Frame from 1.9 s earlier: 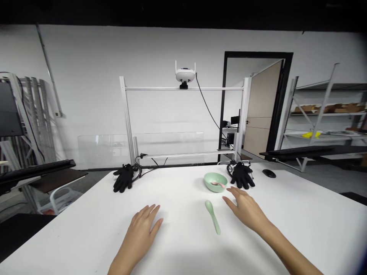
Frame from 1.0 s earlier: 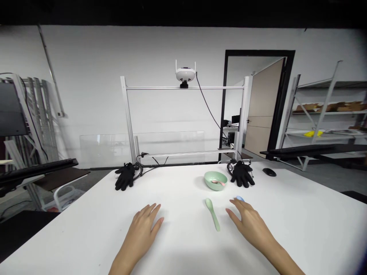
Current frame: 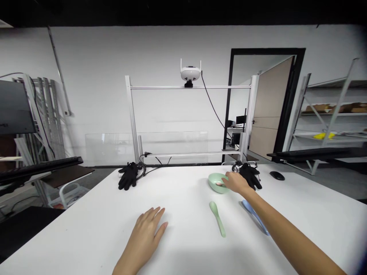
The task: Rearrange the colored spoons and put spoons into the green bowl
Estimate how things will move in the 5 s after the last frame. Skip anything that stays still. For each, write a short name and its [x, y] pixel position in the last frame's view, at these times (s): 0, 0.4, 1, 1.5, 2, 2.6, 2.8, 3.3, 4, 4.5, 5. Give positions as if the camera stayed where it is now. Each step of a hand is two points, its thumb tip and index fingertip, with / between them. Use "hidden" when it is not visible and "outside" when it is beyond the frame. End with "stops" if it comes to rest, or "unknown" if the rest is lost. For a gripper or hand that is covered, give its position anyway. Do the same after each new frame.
pink plastic spoon: [221, 185] [220, 184] [225, 181] [235, 187] [237, 209] [236, 214] stops
right hand: [224, 179]/[227, 178] [221, 183]/[227, 181] [221, 178]/[229, 179] [237, 190]/[240, 196] [240, 211]/[244, 221] [238, 215]/[241, 224] [239, 217]/[241, 225] [240, 218]/[242, 225] [229, 202]/[231, 200] [225, 208]/[224, 199] [226, 208]/[225, 202]

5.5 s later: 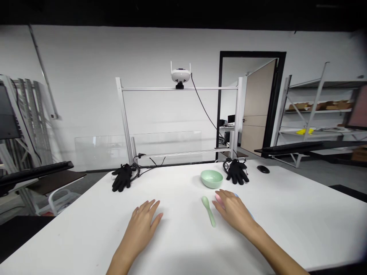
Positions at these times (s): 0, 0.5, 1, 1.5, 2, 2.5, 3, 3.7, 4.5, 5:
pink plastic spoon: [220, 201] [220, 201] [225, 205] [241, 196] [247, 203] stops
blue plastic spoon: [237, 196] [237, 196] [237, 196] [237, 196] [237, 196] [237, 196] [239, 203] [227, 204] [226, 206] [227, 207]
right hand: [216, 200]/[216, 200] [225, 198]/[232, 206] [230, 206]/[230, 210] [244, 197]/[249, 205] [250, 201]/[254, 211] [244, 197]/[253, 210] [244, 206]/[242, 203] [231, 205]/[234, 211] [230, 208]/[232, 211] [228, 207]/[233, 212]

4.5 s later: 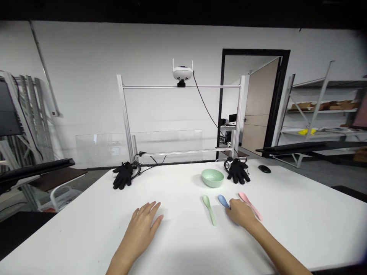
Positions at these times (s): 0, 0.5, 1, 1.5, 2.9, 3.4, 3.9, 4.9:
pink plastic spoon: [250, 205] [250, 205] [250, 205] [250, 205] [248, 199] [222, 174] [216, 177] [216, 181]
right hand: [231, 207]/[233, 210] [228, 206]/[233, 211] [222, 200]/[223, 196] [220, 204]/[221, 199] [251, 199]/[251, 205] [223, 174]/[226, 179] [212, 175]/[219, 176] [216, 174]/[220, 175]

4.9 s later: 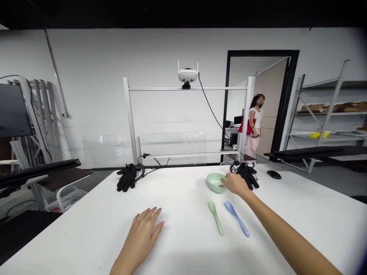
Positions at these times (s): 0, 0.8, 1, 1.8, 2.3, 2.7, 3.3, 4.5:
pink plastic spoon: [221, 186] [221, 186] [221, 186] [221, 186] [221, 186] [220, 185] [234, 181] [253, 214]
right hand: [222, 179]/[226, 180] [234, 209]/[233, 200] [235, 213]/[233, 204] [227, 185]/[229, 185] [221, 182]/[224, 180] [221, 188]/[226, 187] [235, 182]/[240, 187] [257, 216]/[262, 226]

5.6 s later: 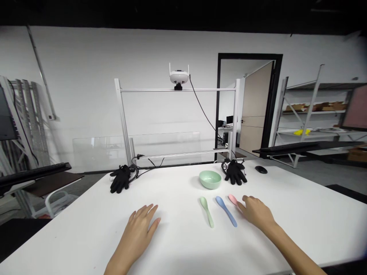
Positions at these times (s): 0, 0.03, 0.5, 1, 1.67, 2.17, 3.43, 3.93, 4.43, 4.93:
blue plastic spoon: [227, 210] [227, 210] [227, 210] [227, 210] [227, 210] [227, 210] [228, 208] [245, 200] [248, 206] [246, 204]
right hand: [236, 199]/[244, 209] [235, 198]/[243, 207] [221, 202]/[221, 196] [217, 209]/[215, 202] unknown

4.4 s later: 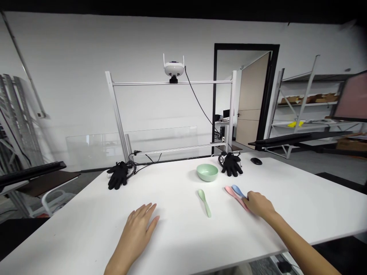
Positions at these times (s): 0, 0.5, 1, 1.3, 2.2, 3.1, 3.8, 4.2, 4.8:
pink plastic spoon: [236, 198] [235, 197] [223, 198] stops
blue plastic spoon: [243, 196] [241, 194] [241, 194] [241, 194] [241, 194] [237, 196] [233, 193] stops
right hand: [246, 199]/[250, 206] [239, 199]/[240, 202] [227, 200]/[229, 206] [227, 201]/[228, 205] [228, 197]/[232, 202] [240, 200]/[242, 203] [239, 197]/[243, 201] [225, 201]/[222, 197] [223, 203]/[222, 203]

